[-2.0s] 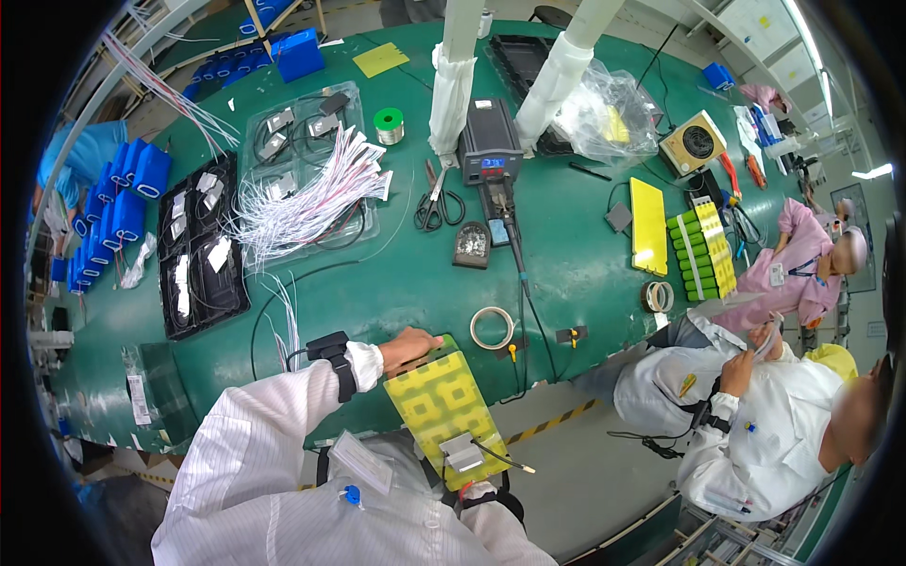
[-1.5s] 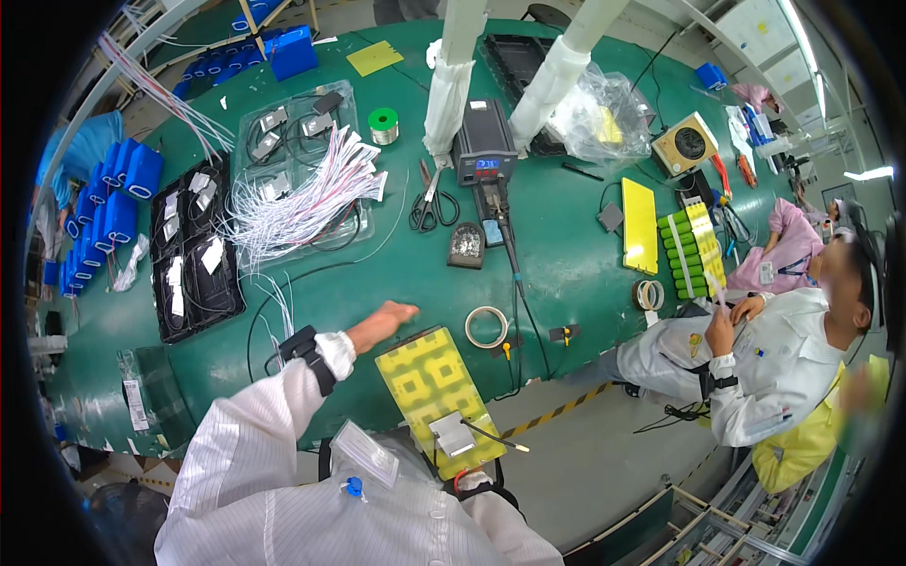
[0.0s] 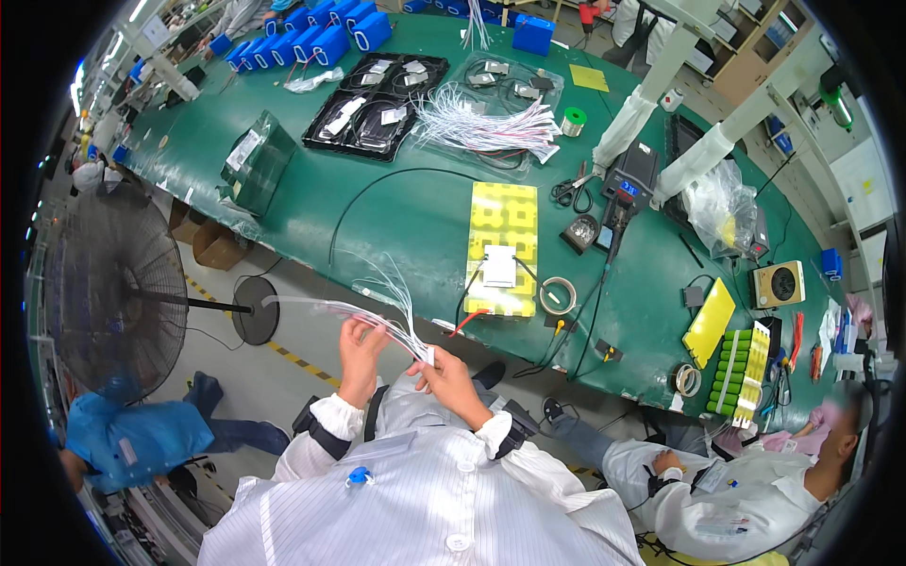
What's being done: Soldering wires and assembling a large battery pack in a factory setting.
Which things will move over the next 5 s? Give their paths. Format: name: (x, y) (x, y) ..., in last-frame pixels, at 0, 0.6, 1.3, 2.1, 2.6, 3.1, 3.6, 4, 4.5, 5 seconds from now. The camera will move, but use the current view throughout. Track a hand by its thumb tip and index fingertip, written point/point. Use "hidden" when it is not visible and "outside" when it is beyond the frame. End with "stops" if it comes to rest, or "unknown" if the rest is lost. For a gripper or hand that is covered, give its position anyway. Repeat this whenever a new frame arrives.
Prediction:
white wire harness with connector: (394, 328) (380, 332) (381, 350) (364, 368) (363, 398) (418, 396) (363, 380) (349, 376) (396, 374) (444, 372)
left hand: (379, 329)/(369, 320) (372, 358)/(390, 352) (361, 390)/(370, 385) (350, 413)/(355, 414) (354, 396)/(360, 400) (316, 404)/(346, 406) (356, 379)/(371, 385) (346, 382)/(350, 386) (391, 383)/(397, 383) (432, 381)/(429, 377)
right hand: (422, 367)/(415, 348) (398, 384)/(402, 371) (380, 389)/(385, 380) (354, 406)/(355, 393) (379, 445)/(377, 434) (419, 425)/(418, 419) (387, 416)/(381, 417) (411, 468)/(424, 456) (420, 406)/(422, 400) (516, 360)/(523, 347)

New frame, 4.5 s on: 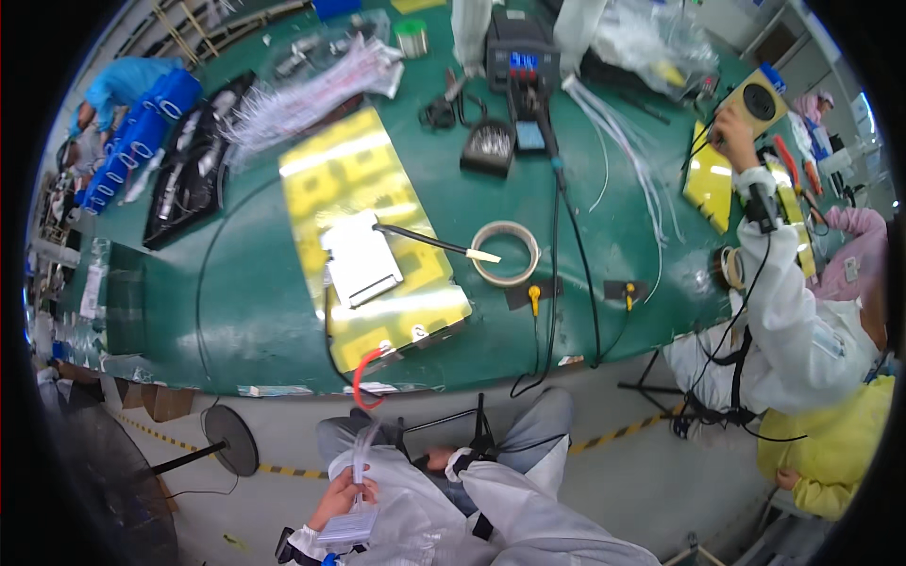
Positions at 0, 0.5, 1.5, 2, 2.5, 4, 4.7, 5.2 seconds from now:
white wire harness with connector: (360, 467) (411, 441) (448, 438) (461, 444) (471, 453) (466, 434) (474, 433) (462, 434)
left hand: (360, 480)/(370, 475) (394, 470)/(389, 464) (424, 465)/(427, 455) (361, 379)/(385, 376) (365, 384)/(374, 410) (439, 463)/(446, 453) (410, 449)/(423, 444) (396, 442)/(405, 442)
right hand: (426, 469)/(427, 459) (491, 390)/(489, 365) (461, 458)/(460, 450) (473, 448)/(473, 443) (480, 460)/(482, 453) (451, 445)/(448, 440) (529, 300)/(521, 270) (546, 112)/(554, 112)

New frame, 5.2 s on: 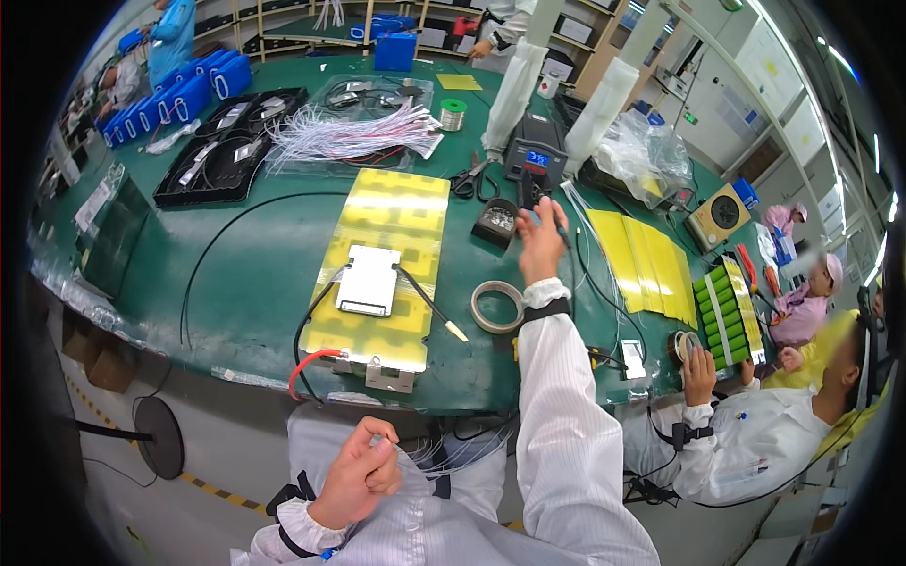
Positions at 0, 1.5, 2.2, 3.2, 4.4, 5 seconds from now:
white wire harness with connector: (436, 456) (442, 455) (388, 483) stops
soldering iron: (552, 218) (613, 370) (530, 420) (620, 428) (561, 425) (446, 452)
thin piece of solder wire: hidden (183, 387) (183, 387) hidden (252, 407) (368, 403)
left hand: (383, 441)/(392, 443) (385, 421)/(392, 423) (237, 430)/(243, 429) (291, 451)/(301, 442) (276, 435)/(273, 418) (356, 413)/(353, 410)
right hand: (548, 201)/(553, 203) (625, 362)/(625, 356) (583, 417)/(577, 403) (662, 422)/(651, 414) (591, 430)/(592, 412) (482, 463)/(494, 438)

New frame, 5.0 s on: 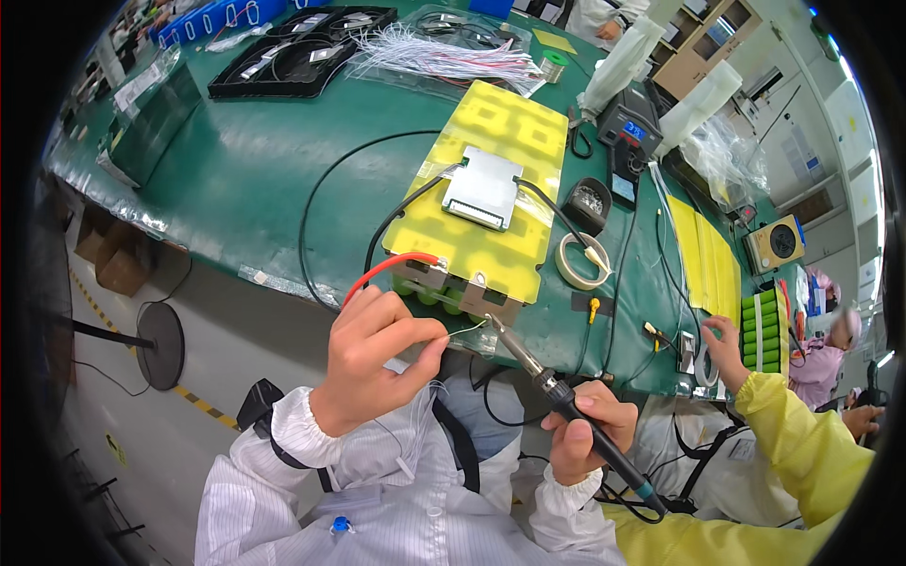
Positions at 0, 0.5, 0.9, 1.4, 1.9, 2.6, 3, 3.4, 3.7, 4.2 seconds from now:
soldering iron: (569, 403) (561, 400) (561, 399) (560, 397) (557, 396) (558, 397) (556, 394) (643, 379) (625, 259) (649, 336)
thin piece of solder wire: (464, 330) (465, 326) (467, 326) (470, 324) (471, 323) (473, 323) (472, 323) (268, 271) (250, 273) (250, 273)
left hand: (432, 342)/(434, 337) (436, 339)/(434, 334) (438, 339)/(438, 332) (444, 336)/(445, 329) (448, 334)/(449, 327) (454, 335)/(457, 326) (450, 334)/(453, 326) (322, 307)/(319, 302) (269, 327)/(266, 304) (349, 392)/(345, 394)
right hand: (575, 426)/(590, 399) (568, 425)/(585, 398) (570, 425)/(586, 398) (571, 422)/(587, 396) (567, 422)/(583, 398) (567, 425)/(586, 399) (569, 425)/(587, 399) (664, 401)/(661, 378) (618, 243)/(624, 235) (650, 340)/(657, 325)

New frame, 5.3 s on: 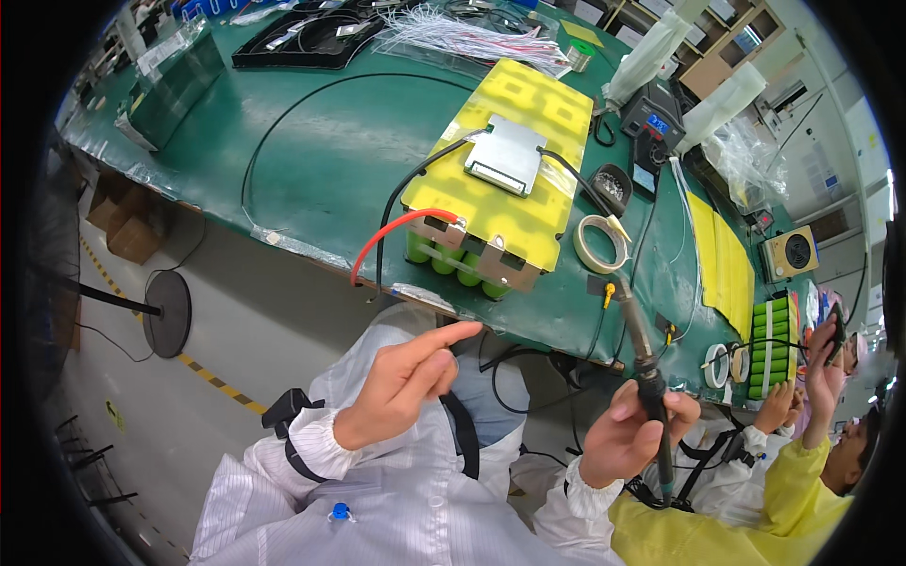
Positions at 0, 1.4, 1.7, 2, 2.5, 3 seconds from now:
soldering iron: (651, 386) (599, 361) stops
left hand: (442, 357)/(466, 328) (498, 302)/(502, 300) stops
right hand: (663, 431)/(668, 393) (624, 383)/(627, 356) stops

